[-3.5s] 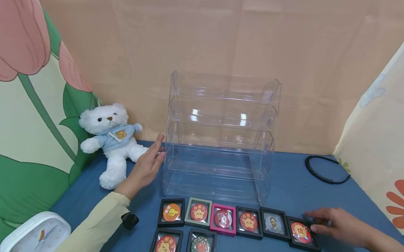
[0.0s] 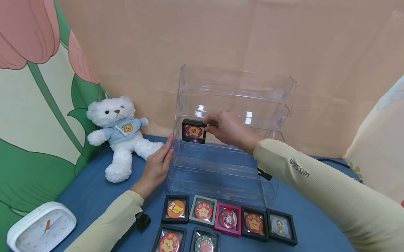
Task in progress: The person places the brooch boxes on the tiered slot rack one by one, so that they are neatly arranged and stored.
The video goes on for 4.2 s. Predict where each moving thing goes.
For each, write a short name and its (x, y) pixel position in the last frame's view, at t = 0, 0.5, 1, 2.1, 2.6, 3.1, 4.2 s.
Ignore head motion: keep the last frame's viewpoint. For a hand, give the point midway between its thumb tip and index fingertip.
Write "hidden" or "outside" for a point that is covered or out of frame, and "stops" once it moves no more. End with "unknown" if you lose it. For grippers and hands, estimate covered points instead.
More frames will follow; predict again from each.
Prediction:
black box with blue portrait brooch: (281, 227) (281, 227) (281, 227) (281, 227) (280, 227) (285, 227) (299, 194)
right hand: (201, 127) (196, 128) (197, 127) (279, 207) (286, 225) (291, 227) (312, 190)

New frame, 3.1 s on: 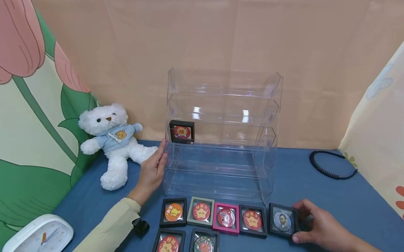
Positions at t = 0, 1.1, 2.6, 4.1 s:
black box with blue portrait brooch: (283, 221) (294, 188) (219, 129) (206, 136)
right hand: (289, 221) (306, 183) (227, 125) (211, 131)

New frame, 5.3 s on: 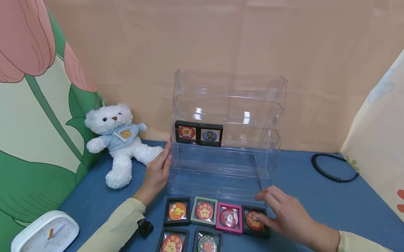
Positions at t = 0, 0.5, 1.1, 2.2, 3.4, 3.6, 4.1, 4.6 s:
black box with red star brooch: (255, 221) (255, 221) (259, 223) (273, 229) (266, 160) (260, 152) (253, 141) (246, 132)
right hand: (250, 209) (260, 218) (262, 222) (280, 221) (277, 155) (271, 149) (262, 137) (254, 130)

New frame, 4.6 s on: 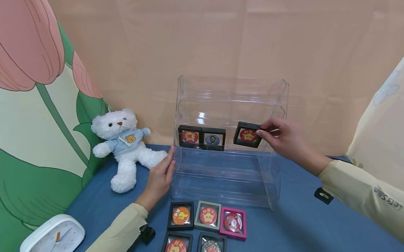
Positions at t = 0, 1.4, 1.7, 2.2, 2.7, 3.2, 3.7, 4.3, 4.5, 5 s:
black box with red star brooch: (248, 135) (237, 141) stops
pink brooch box: (233, 223) (233, 223) (233, 223) (233, 223) (234, 222) (235, 223) (253, 238) (268, 222) (273, 214) (280, 192)
right hand: (256, 133) (242, 139) (243, 139) (242, 184) (239, 222) (237, 223) (257, 235) (274, 215) (280, 207) (290, 188)

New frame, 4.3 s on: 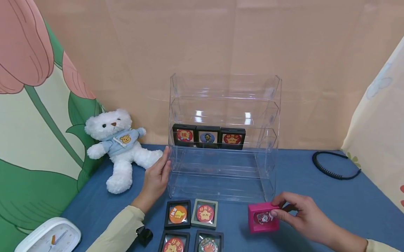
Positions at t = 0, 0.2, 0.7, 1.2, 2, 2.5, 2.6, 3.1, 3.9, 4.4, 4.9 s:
pink brooch box: (263, 218) (268, 209) (275, 187) (279, 163) (272, 131) (265, 124) (262, 124) (259, 131) (256, 137) stops
right hand: (269, 210) (275, 203) (285, 183) (291, 159) (285, 128) (276, 120) (273, 121) (268, 127) (264, 134) stops

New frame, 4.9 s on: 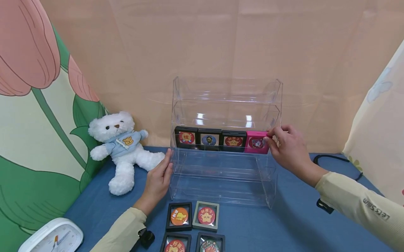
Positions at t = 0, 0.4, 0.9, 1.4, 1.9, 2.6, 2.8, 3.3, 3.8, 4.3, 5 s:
black box with green and red brooch: (210, 246) (210, 246) (210, 246) (210, 246) (210, 246) (210, 246) (210, 247) (217, 249) (236, 246) (245, 239) (254, 188)
right hand: (264, 140) (264, 140) (263, 140) (264, 139) (246, 168) (215, 245) (215, 246) (223, 250) (241, 246) (251, 227) (263, 185)

